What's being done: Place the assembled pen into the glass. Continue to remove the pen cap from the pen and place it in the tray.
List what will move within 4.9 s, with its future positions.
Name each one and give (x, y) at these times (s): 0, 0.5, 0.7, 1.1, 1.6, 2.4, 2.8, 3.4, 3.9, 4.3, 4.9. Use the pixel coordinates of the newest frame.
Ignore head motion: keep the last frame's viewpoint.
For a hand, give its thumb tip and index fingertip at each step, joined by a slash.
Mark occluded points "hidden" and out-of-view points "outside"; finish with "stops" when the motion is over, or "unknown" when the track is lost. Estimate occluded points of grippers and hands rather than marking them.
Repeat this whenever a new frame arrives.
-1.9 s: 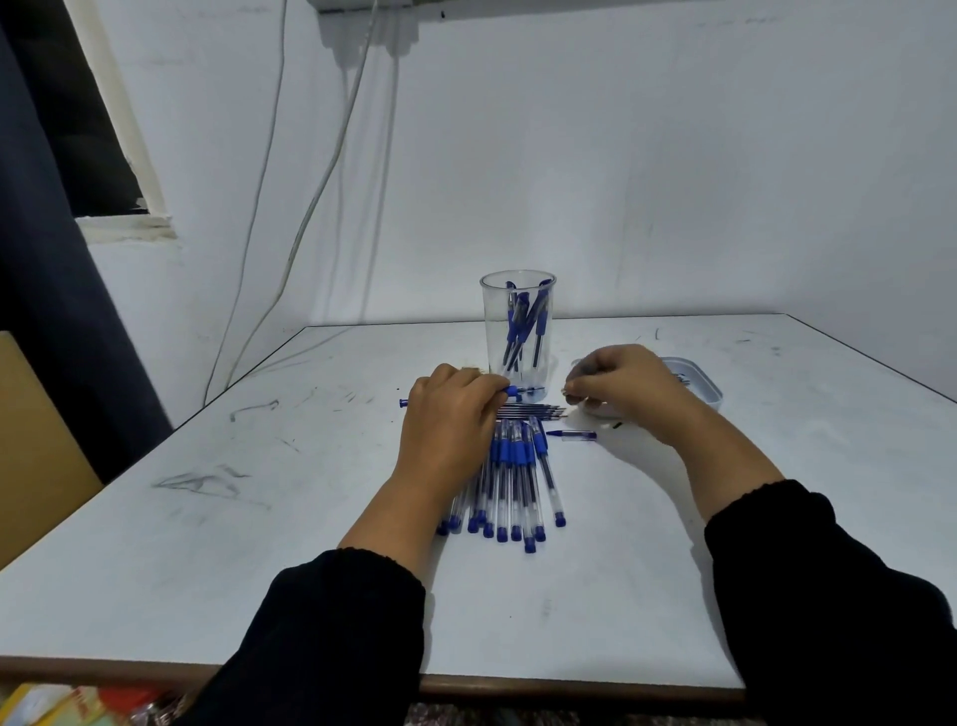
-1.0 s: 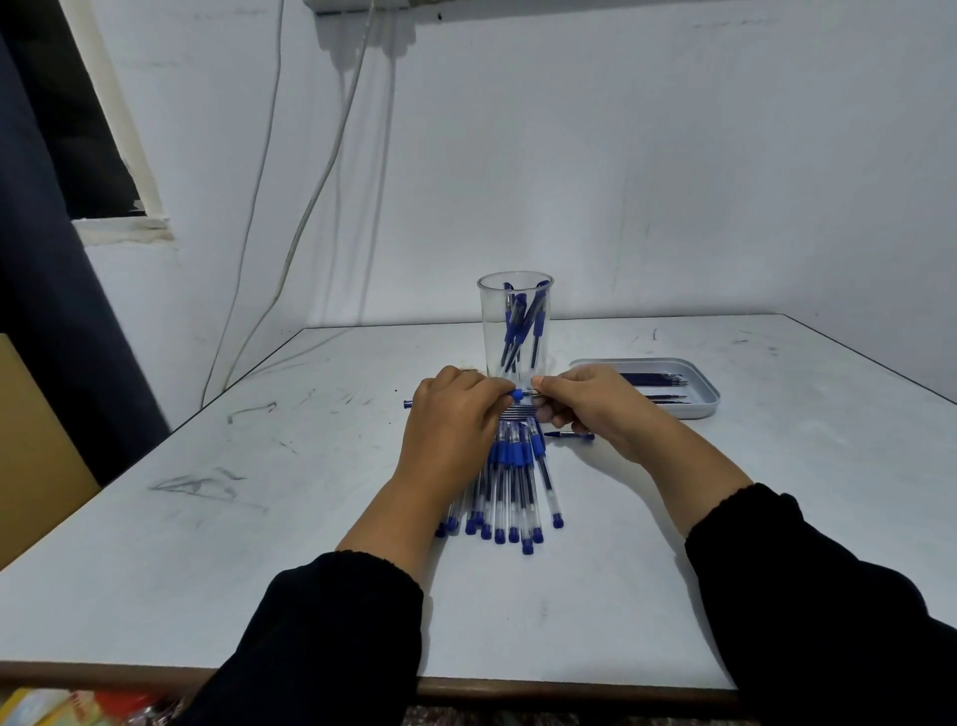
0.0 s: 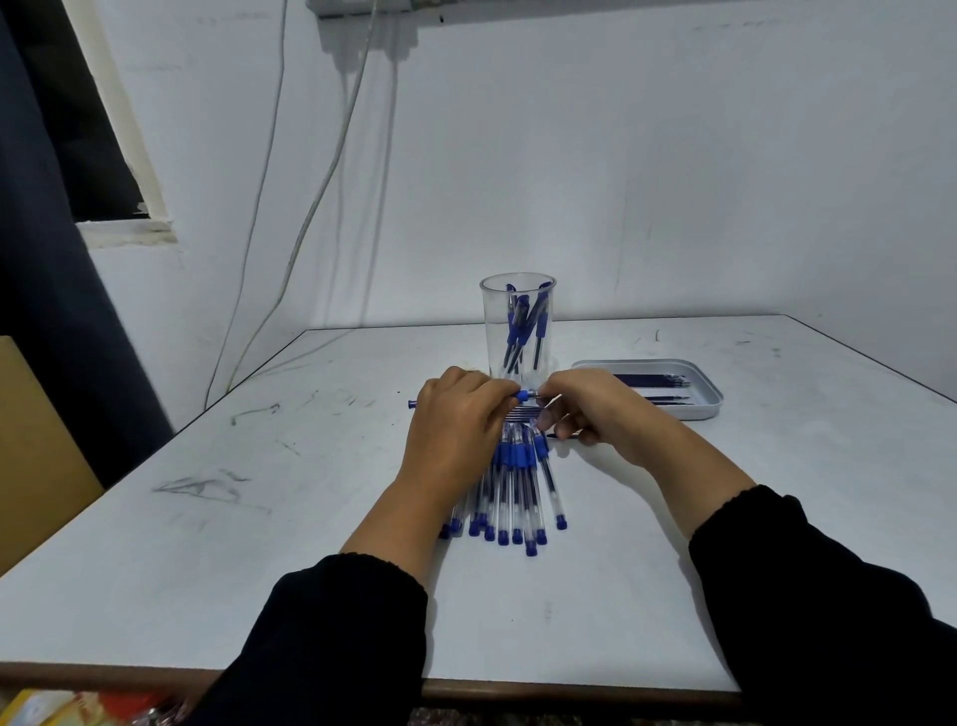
blue gel pen with clear barrel: (473, 400) (473, 399) (475, 397) (467, 398) (466, 400) (475, 402) (477, 401) (534, 307) (527, 310) (521, 336) hidden
clear pen cap with blue clip: (571, 437) (571, 437) (571, 437) (571, 437) (559, 393) (535, 398) (534, 396) (598, 277) (534, 258) hidden hidden
left hand: (507, 401)/(510, 388) (506, 402)/(510, 388) (509, 403)/(512, 388) (499, 401)/(503, 388) (499, 402)/(503, 389) (506, 392)/(506, 379) (510, 384)/(509, 387) (479, 348)/(467, 320) (518, 306)/(490, 300) (503, 316)/(477, 298) (500, 415)/(508, 398)
right hand: (542, 390)/(537, 406) (539, 386)/(535, 407) (537, 384)/(545, 415) (556, 400)/(562, 407) (546, 403)/(550, 395) (534, 408)/(527, 395) (533, 408)/(525, 392) (591, 286)/(603, 263) (540, 246)/(525, 232) (541, 251)/(527, 245) (534, 426)/(523, 404)

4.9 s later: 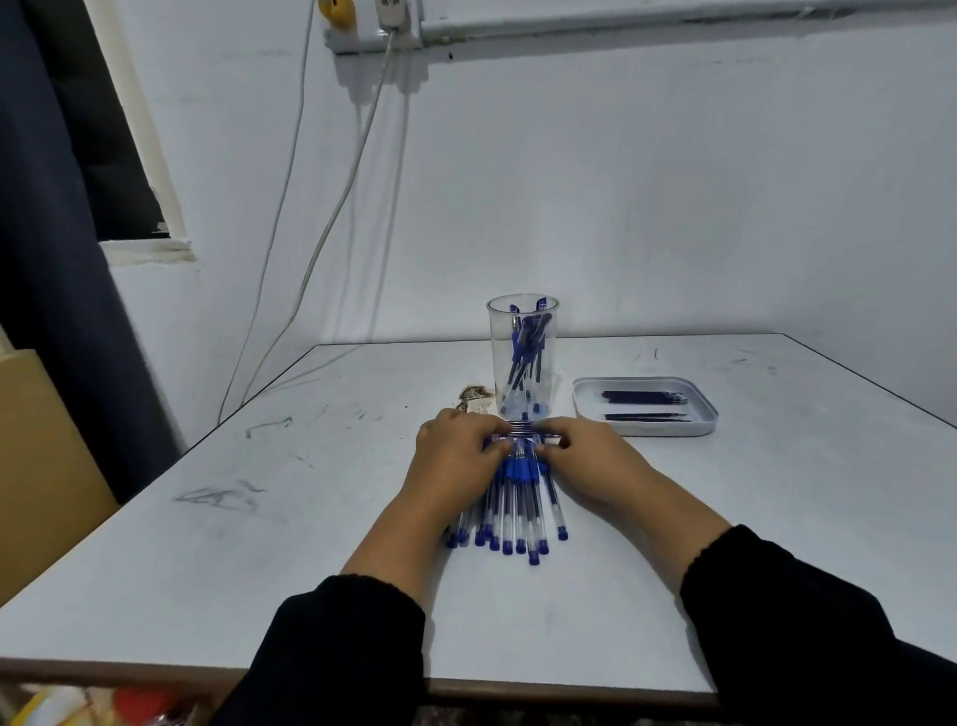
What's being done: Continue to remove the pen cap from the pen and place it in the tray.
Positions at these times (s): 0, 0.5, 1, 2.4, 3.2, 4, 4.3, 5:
blue gel pen with clear barrel: (552, 488) (576, 496) (538, 442) (470, 441) (458, 438) (471, 439) stops
clear pen cap with blue clip: hidden (559, 445) (567, 404) (543, 424) (558, 447) hidden hidden hidden
left hand: (505, 430)/(512, 414) (498, 427)/(502, 415) (528, 409)/(537, 410) (527, 427)/(526, 419) (498, 426)/(508, 418) (513, 431)/(517, 421) stops
right hand: (537, 441)/(527, 420) (558, 456)/(557, 443) (561, 407)/(563, 395) (537, 430)/(531, 420) (566, 428)/(567, 433) (528, 418)/(520, 430) (528, 444)/(524, 421) (534, 423)/(527, 434)

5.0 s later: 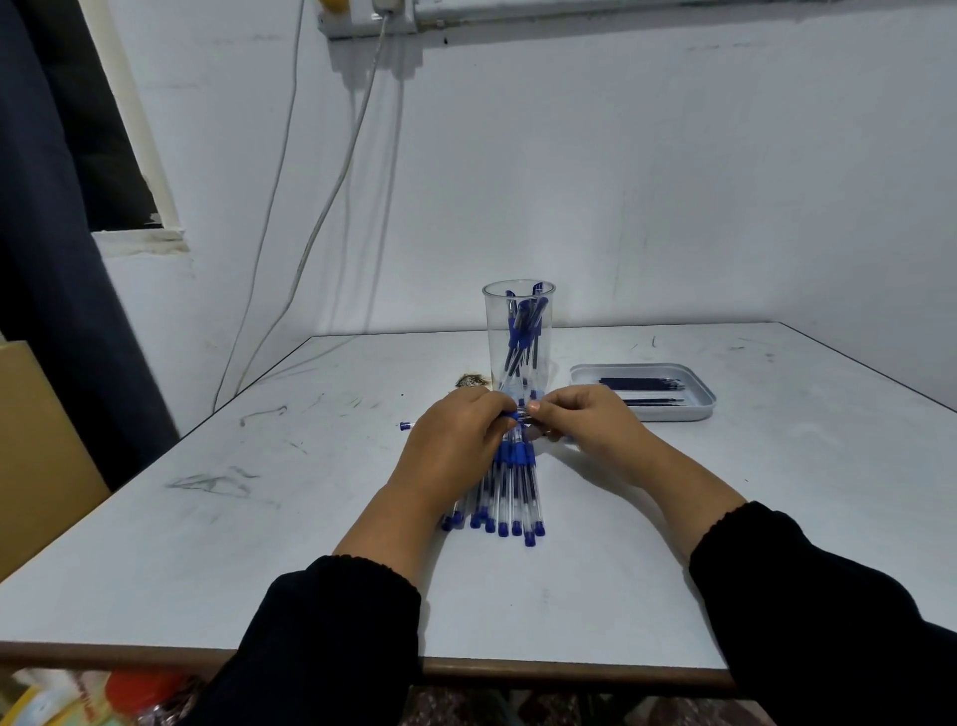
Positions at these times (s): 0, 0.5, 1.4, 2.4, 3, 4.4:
blue gel pen with clear barrel: (465, 421) (464, 421) (455, 418) (438, 406) (423, 407) (456, 404)
small silver pen tip: (531, 415) (533, 415) (563, 440) stops
thin blue ink refill: hidden hidden hidden (529, 402) (530, 403) (639, 398)
left hand: (507, 414)/(512, 405) (506, 411)/(510, 403) (497, 408)/(503, 401) (475, 413)/(483, 406) (447, 421)/(463, 407) (493, 416)/(502, 405)
right hand: (530, 406)/(523, 418) (536, 433)/(533, 410) (565, 442)/(553, 439) (575, 396)/(567, 401) (575, 394)/(566, 398) (630, 403)/(618, 400)

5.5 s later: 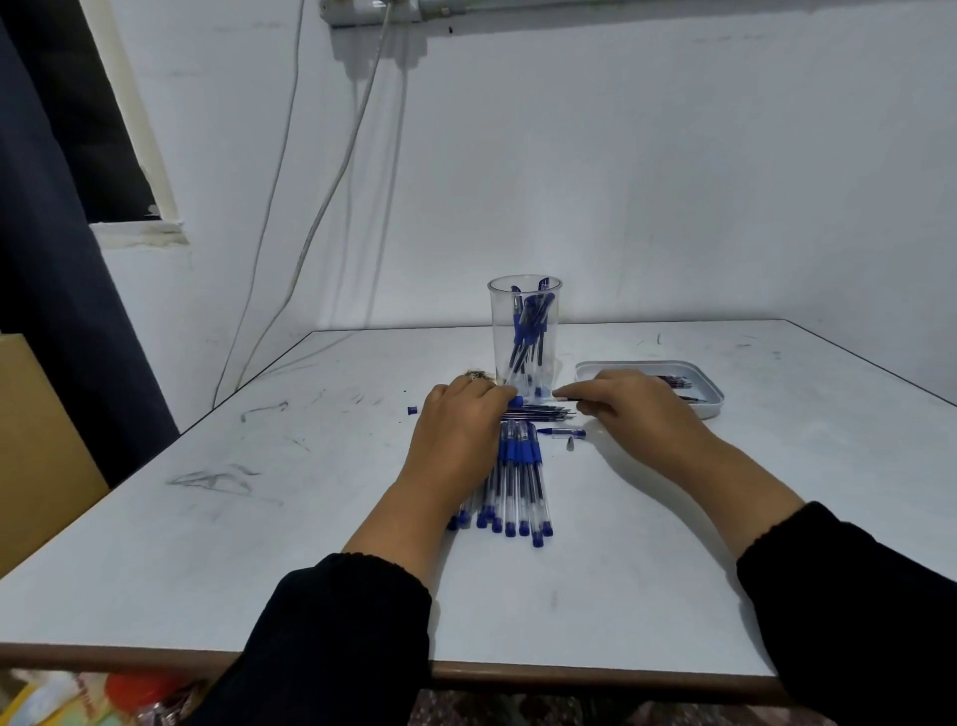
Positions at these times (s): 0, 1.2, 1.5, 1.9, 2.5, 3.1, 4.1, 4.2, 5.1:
blue gel pen with clear barrel: (468, 406) (479, 407) (459, 400) (471, 402) (478, 404) (481, 404) (491, 406) stops
small silver pen tip: (570, 443) (570, 443) (570, 443) (570, 443) (570, 441) (560, 403) stops
left hand: (479, 419)/(507, 392) (500, 414)/(522, 398) (477, 416)/(501, 387) (489, 410)/(513, 389) (498, 410)/(515, 390) (503, 408)/(521, 391) (514, 409)/(531, 391) (513, 411)/(531, 391) (527, 407)/(536, 390)
right hand: (584, 398)/(554, 384) (562, 401)/(539, 386) (618, 396)/(601, 355) (582, 381)/(578, 402) (569, 441)/(564, 438) (564, 408)/(560, 398) (560, 380)/(552, 420) (559, 389)/(551, 408) (563, 389)/(565, 425)

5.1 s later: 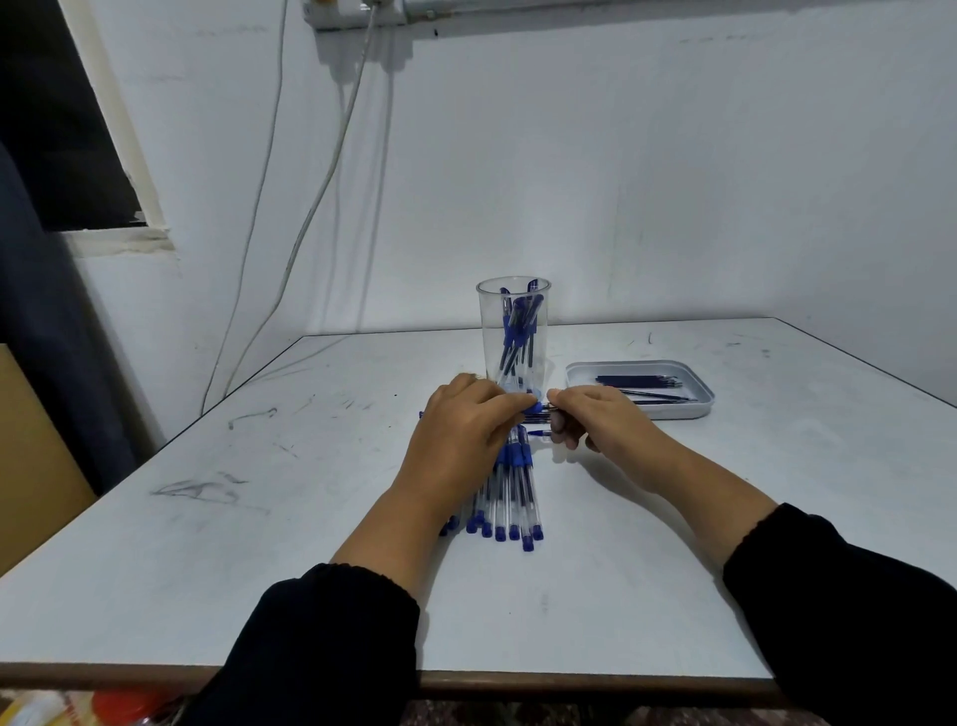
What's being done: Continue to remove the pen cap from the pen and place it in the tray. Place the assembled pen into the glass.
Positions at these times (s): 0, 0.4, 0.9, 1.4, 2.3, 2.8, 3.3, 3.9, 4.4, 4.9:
blue gel pen with clear barrel: (484, 410) (468, 405) (465, 407) (470, 409) (488, 411) (564, 309) (538, 295) (529, 341) hidden hidden
clear pen cap with blue clip: (549, 434) (549, 434) (566, 415) (549, 411) (549, 406) (613, 279) (540, 240) hidden hidden hidden
small silver pen tip: (549, 407) (532, 394) (528, 399) hidden hidden hidden hidden hidden hidden hidden
left hand: (515, 409)/(525, 392) (488, 411)/(506, 388) (487, 412)/(501, 393) (494, 414)/(508, 398) (505, 390)/(504, 400) (480, 354)/(475, 356) (531, 319)/(480, 305) (505, 346)/(475, 326) (500, 423)/(508, 410) (493, 424)/(505, 416)
right hand: (552, 391)/(554, 427) (561, 390)/(555, 406) (571, 411)/(560, 412) (553, 406)/(545, 405) (553, 414)/(539, 401) (626, 286)/(623, 267) (557, 227)/(539, 221) (548, 278)/(540, 278) (501, 424)/(519, 433) (532, 429)/(538, 446)

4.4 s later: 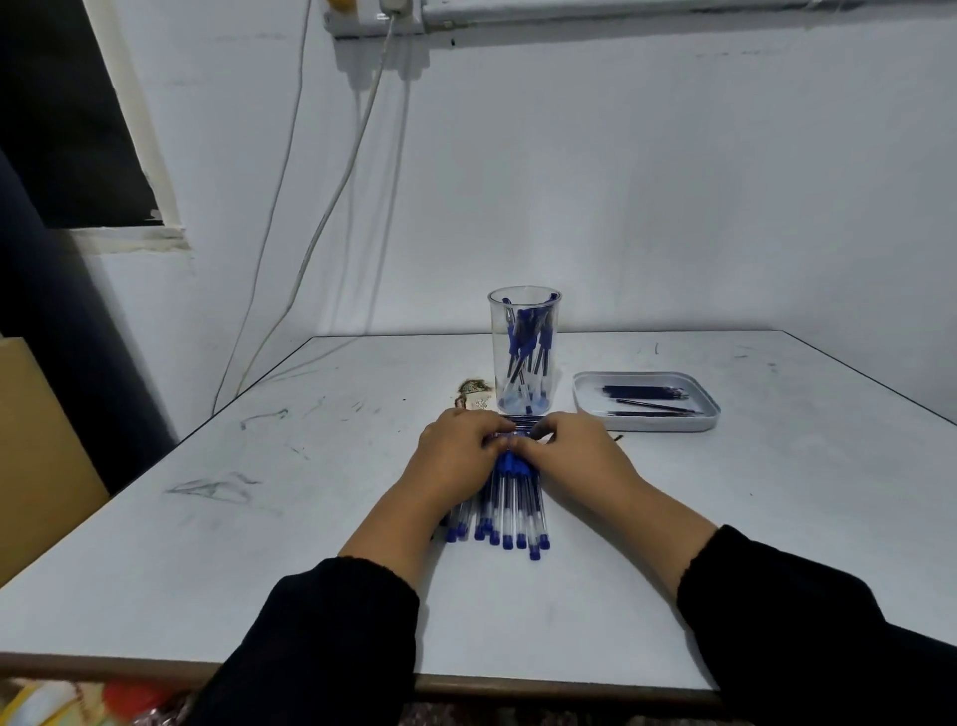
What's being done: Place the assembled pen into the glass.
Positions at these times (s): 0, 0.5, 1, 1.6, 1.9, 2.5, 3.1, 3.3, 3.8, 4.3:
blue gel pen with clear barrel: (529, 503) (532, 493) (516, 454) (495, 425) (489, 427) (488, 435) (460, 424) (457, 425) (472, 420) (479, 424)
clear pen cap with blue clip: hidden (533, 442) (556, 415) (555, 421) (548, 429) (557, 430) (568, 413) (580, 436) (566, 445) (566, 445)
left hand: (508, 432)/(517, 419) (502, 432)/(513, 425) (531, 408)/(536, 409) (510, 412)/(518, 406) (525, 431)/(521, 422) (544, 429)/(544, 430) (512, 415)/(522, 388) (506, 410)/(512, 394) (506, 419)/(517, 406) (518, 421)/(517, 415)
right hand: (509, 433)/(527, 442) (540, 438)/(545, 456) (555, 416)/(549, 428) (560, 429)/(554, 427) (553, 444)/(545, 432) (554, 443)/(547, 427) (577, 421)/(574, 411) (583, 434)/(580, 432) (573, 412)/(570, 418) (540, 422)/(539, 425)

